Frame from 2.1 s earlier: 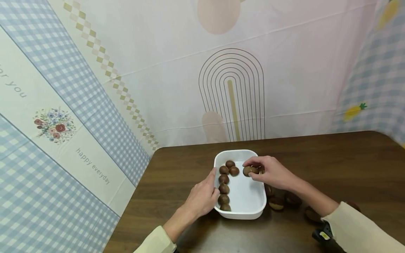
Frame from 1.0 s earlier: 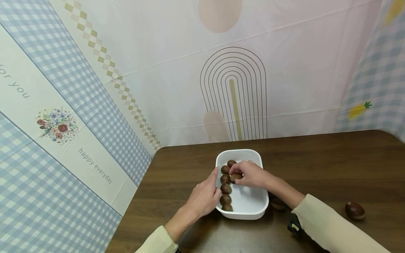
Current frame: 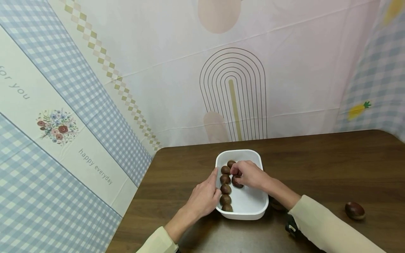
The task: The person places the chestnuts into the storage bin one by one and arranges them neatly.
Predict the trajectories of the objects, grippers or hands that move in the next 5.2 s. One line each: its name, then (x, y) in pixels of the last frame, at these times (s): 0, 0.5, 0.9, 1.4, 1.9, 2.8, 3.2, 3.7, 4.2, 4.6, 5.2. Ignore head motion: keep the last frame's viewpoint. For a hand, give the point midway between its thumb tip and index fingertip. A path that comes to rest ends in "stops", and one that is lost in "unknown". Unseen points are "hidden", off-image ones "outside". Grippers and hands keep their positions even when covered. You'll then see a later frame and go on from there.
right hand: (235, 177) (235, 177) (234, 175) (233, 166) (245, 155) (291, 172) (306, 187) (313, 205) (316, 212) (316, 213) (309, 209)

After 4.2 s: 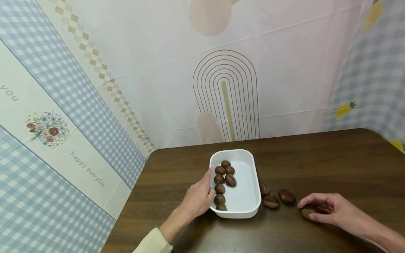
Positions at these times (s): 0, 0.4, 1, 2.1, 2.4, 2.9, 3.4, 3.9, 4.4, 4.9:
brown chestnut: (310, 213) (310, 213) (304, 210) (254, 182) (244, 183) (233, 182) (230, 185) (230, 188) stops
right hand: (306, 209) (307, 210) (300, 206) (249, 182) (239, 183) (229, 184) (226, 188) (226, 188) (227, 168) (240, 159)

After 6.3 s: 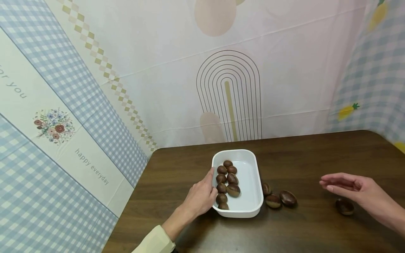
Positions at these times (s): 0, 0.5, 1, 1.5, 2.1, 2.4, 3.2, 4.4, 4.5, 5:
dark brown chestnut: (344, 207) (344, 207) (345, 205) (345, 206) (337, 198) (327, 190) (284, 176) (236, 189) (235, 190) (232, 194)
right hand: (325, 182) (332, 193) (338, 202) (340, 206) (330, 197) (320, 188) (279, 178) (234, 193) (232, 194) (229, 198)

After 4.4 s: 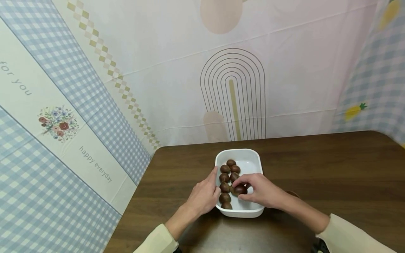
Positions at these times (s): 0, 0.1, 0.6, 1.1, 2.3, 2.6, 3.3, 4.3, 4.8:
dark brown chestnut: (240, 189) (239, 191) (235, 195) (237, 200) stops
right hand: (237, 193) (236, 194) (232, 198) (232, 197) (273, 160) (280, 164) (289, 184) (288, 197) (288, 199)

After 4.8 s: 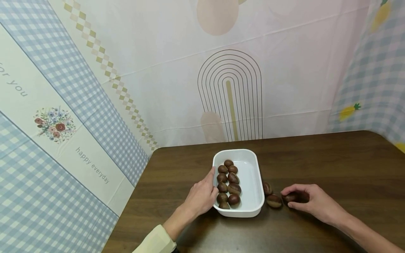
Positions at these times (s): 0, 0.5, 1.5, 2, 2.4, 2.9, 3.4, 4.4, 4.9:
dark brown chestnut: (290, 198) (289, 193) (263, 181) (250, 188) (246, 195) (245, 204) stops
right hand: (285, 198) (284, 191) (259, 180) (246, 190) (242, 199) (241, 204) (241, 200) (252, 177) (264, 177)

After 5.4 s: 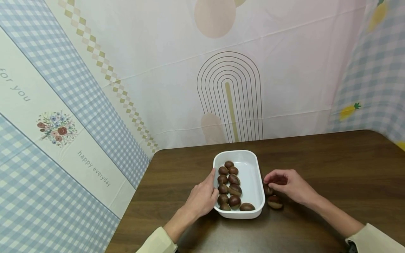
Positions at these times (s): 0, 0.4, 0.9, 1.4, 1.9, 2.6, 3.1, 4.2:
brown chestnut: (268, 190) (268, 190) (268, 190) (269, 190) (268, 187) (268, 172) (258, 174) (245, 196)
right hand: (267, 184) (267, 189) (265, 190) (264, 190) (266, 186) (267, 171) (256, 173) (241, 197)

